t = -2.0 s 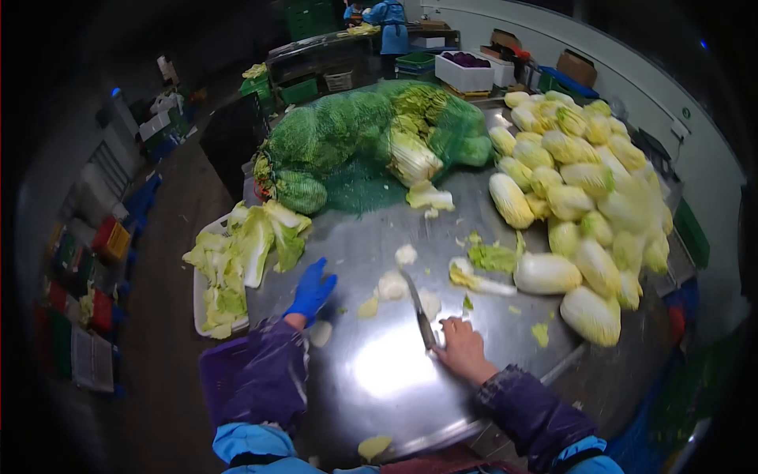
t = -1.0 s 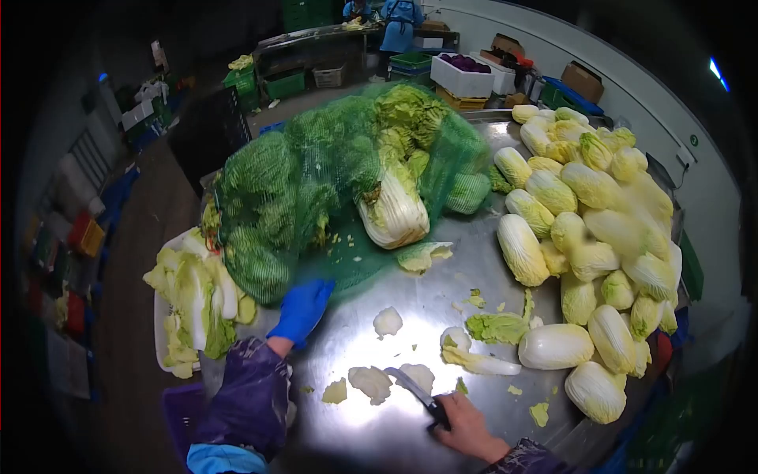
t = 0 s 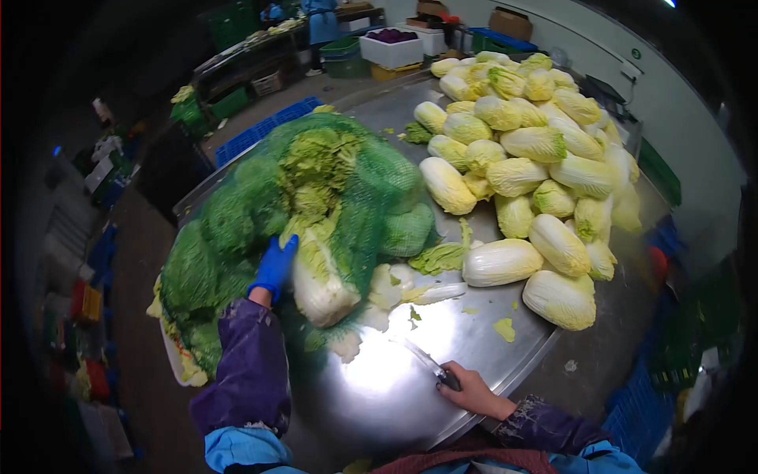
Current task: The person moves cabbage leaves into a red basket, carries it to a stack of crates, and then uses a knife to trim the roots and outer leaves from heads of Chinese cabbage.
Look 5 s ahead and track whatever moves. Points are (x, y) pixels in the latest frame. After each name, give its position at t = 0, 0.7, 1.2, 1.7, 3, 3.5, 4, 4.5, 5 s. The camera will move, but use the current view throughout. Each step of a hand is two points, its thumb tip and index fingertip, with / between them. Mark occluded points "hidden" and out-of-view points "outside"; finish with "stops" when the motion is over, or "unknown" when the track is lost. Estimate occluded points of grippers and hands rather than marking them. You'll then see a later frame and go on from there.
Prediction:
curved knife: (432, 364) (317, 225) (320, 210) (327, 443) (377, 378) (343, 351) (342, 353) (393, 398) (406, 432)
Chinese cabbage head with pale leaves: (322, 273) (314, 273) (314, 270) (322, 414) (354, 410) (338, 404) (322, 442) (325, 437) (339, 431)
cabbage root end with attached leaves: hidden hidden hidden hidden hidden hidden (326, 359) (357, 367) (315, 313)
left hand: (295, 238)/(279, 240) (293, 254)/(277, 254) (267, 261)/(287, 255) (319, 443)/(275, 400) (342, 446)/(306, 392) (351, 443)/(296, 396) (320, 435)/(267, 399) (314, 429)/(271, 398) (314, 412)/(277, 388)
right hand: (439, 387)/(442, 370) (335, 261)/(340, 242) (314, 242)/(328, 234) (356, 462)/(346, 441) (406, 395)/(406, 392) (380, 364)/(379, 352) (360, 373)/(355, 357) (394, 414)/(389, 406) (392, 439)/(399, 423)

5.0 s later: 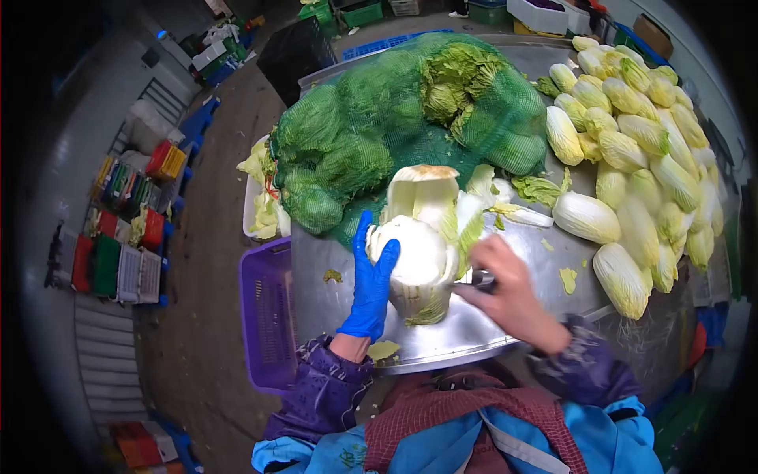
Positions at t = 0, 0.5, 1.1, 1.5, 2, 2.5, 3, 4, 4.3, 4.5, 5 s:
curved knife: (480, 280) (452, 225) (421, 220) (392, 209) (420, 270) (411, 275) (411, 262) (407, 259) (438, 221) (378, 246) (434, 223)
Chinese cabbage head with pale leaves: (415, 267) (395, 270) (381, 246) (331, 270) (385, 304) (389, 302) (387, 292) (363, 277) (354, 275) (357, 272) (306, 259)
left hand: (397, 244)/(370, 217) (373, 260)/(359, 232) (407, 283)/(348, 235) (299, 293)/(315, 250) (394, 318)/(369, 281) (400, 308)/(377, 274) (394, 314)/(363, 271) (372, 298)/(339, 251) (360, 287)/(323, 249) (364, 290)/(327, 250) (259, 269)/(273, 247)
right hand: (463, 284)/(477, 268) (435, 274)/(452, 248) (417, 225)/(414, 238) (375, 246)/(377, 221) (434, 294)/(436, 275) (442, 290)/(433, 279) (429, 288)/(420, 270) (407, 269)/(394, 241) (433, 252)/(438, 244) (374, 282)/(382, 243) (426, 256)/(435, 237)

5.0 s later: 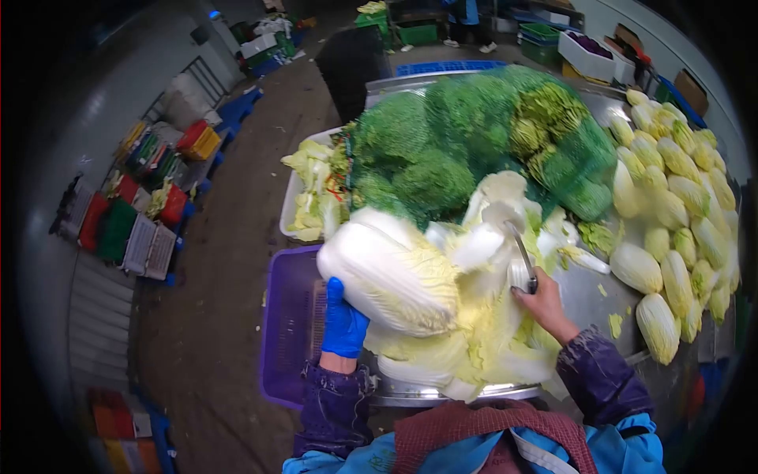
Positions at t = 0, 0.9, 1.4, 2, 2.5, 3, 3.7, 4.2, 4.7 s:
curved knife: (523, 257) (495, 268) (466, 286) (458, 360) (491, 330) (471, 291) (522, 235) (446, 390) (486, 265)
Chinese cabbage head with pale leaves: (391, 275) (387, 319) (421, 328) (449, 369) (437, 346) (445, 331) (379, 328) (357, 289) (375, 288)
left hand: (335, 278)/(348, 255) (348, 303)/(400, 279) (400, 337)/(405, 301) (444, 400)/(439, 334) (445, 374)/(418, 315) (470, 374)/(414, 308) (329, 320)/(356, 304) (300, 283)/(329, 261) (306, 296)/(339, 266)
right hand: (511, 289)/(521, 271) (497, 304)/(498, 283) (458, 338)/(456, 303) (495, 339)/(496, 332) (476, 356)/(477, 312) (469, 354)/(467, 288) (508, 272)/(509, 243) (446, 387)/(428, 364) (457, 314)/(447, 282)

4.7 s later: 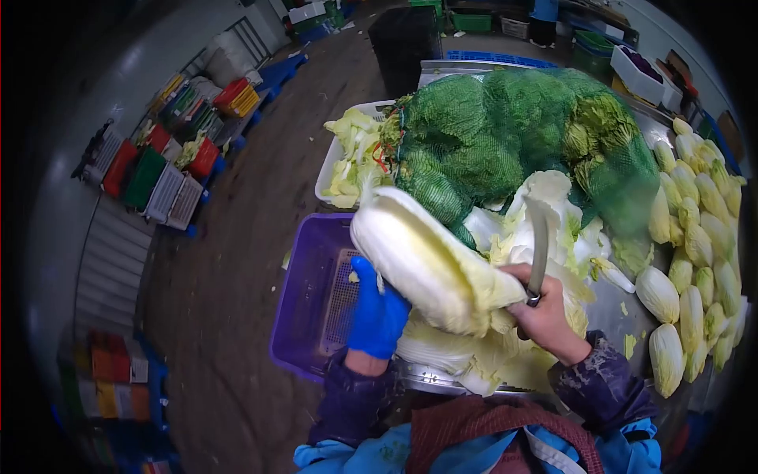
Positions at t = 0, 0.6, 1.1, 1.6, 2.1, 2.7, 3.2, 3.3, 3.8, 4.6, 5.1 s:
curved knife: (539, 258) (478, 263) (496, 274) (483, 276) (487, 251) (502, 272) (498, 274) (524, 256) (503, 317) (700, 269) (591, 287)
Chinese cabbage head with pale leaves: (424, 263) (446, 310) (452, 322) (430, 318) (405, 318) (421, 323) (428, 327) (412, 333) (432, 314) (679, 266) (674, 262)
bunch of loose cabbage leaves: (503, 338) (503, 338) (503, 338) (503, 338) (503, 338) (503, 338) (503, 338) (503, 338) (503, 338) (547, 278) (487, 299)
left hand: (351, 260)/(386, 235) (395, 280)/(430, 266) (460, 332)/(437, 274) (368, 291)/(418, 257) (369, 286)/(426, 270) (370, 295)/(431, 274) (403, 314)/(421, 278) (360, 299)/(427, 271) (380, 287)/(436, 255) (589, 334)/(607, 295) (523, 317)/(528, 277)
right hand: (503, 303)/(497, 268) (467, 320)/(470, 280) (486, 321)/(481, 276) (473, 303)/(474, 271) (483, 291)/(493, 256) (476, 310)/(471, 285) (496, 317)/(488, 259) (515, 303)/(504, 252) (487, 345)/(470, 329) (687, 270)/(689, 286) (544, 331)/(552, 310)

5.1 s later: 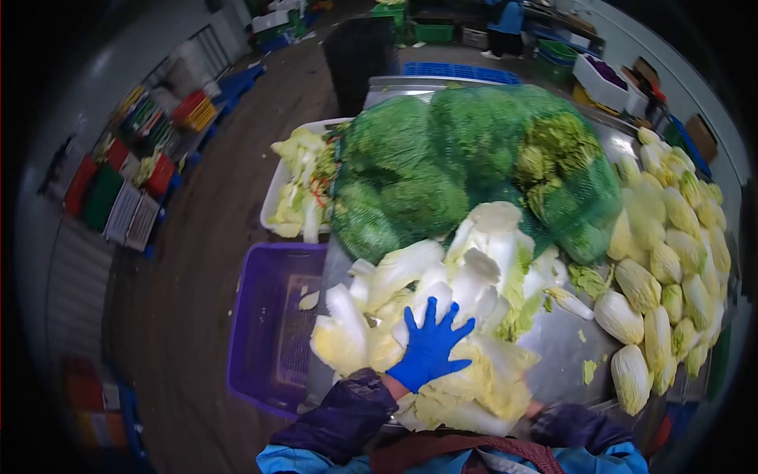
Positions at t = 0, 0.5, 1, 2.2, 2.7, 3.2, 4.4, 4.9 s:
curved knife: (541, 328) (337, 338) (510, 243) (498, 224) (460, 380) (529, 363) (460, 349) (462, 356)
Chinese cabbage head with green leaves: hidden hidden (423, 199) (444, 233) (410, 390) (411, 383) (412, 374) (424, 393)
bunch of loose cabbage leaves: (426, 344) (303, 331) (291, 319) stops
cabbage root end with attached leaves: (493, 228) (493, 228) (471, 267) hidden (482, 247) stops
left hand: (466, 359)/(471, 318) (282, 319)/(287, 293) (463, 241)/(464, 238) (426, 207)/(412, 196) (381, 383)/(379, 338) (388, 412)/(379, 345) (394, 408)/(386, 341) (407, 420)/(387, 362)
right hand: (492, 368)/(502, 345) (330, 344)/(338, 333) (503, 239)/(497, 231) (474, 228)/(475, 242) (437, 407)/(436, 407) (520, 356)/(523, 339) (468, 373)/(473, 364) (465, 377)/(471, 371)

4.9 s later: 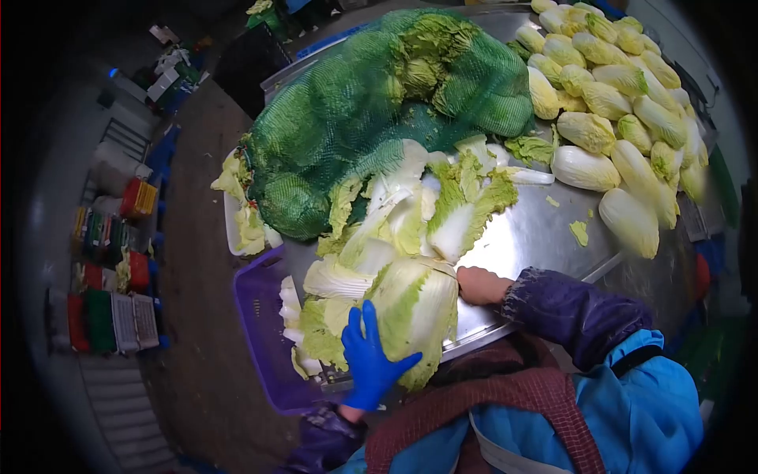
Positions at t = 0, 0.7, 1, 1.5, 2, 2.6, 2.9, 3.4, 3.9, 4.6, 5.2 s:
curved knife: (441, 271) (445, 274) (422, 257) (390, 233) (366, 215) (412, 245) (367, 249) (371, 241) (389, 248) (403, 316) (401, 246)
Chinese cabbage head with green leaves: (412, 318) (379, 288) (380, 301) (366, 273) (379, 326) (370, 302) (364, 297) (339, 305) (293, 320) (372, 328) (376, 326)
left hand: (411, 351)/(360, 303) (374, 298)/(325, 254) (406, 327)/(327, 285) (365, 298)/(302, 269) (379, 311)/(329, 278) (328, 272)/(334, 252) (323, 279)/(308, 263) (353, 312)/(290, 308) (272, 334)/(274, 316) (389, 365)/(346, 290) (388, 355)/(353, 302)
right hand: (453, 289)/(459, 282) (448, 292)/(454, 278) (440, 259)/(448, 250) (398, 236)/(394, 230) (388, 228)/(390, 216) (422, 286)/(417, 254) (391, 289)/(380, 254) (374, 280)/(379, 253) (403, 266)/(392, 244) (427, 289)/(411, 278) (429, 281)/(414, 253)

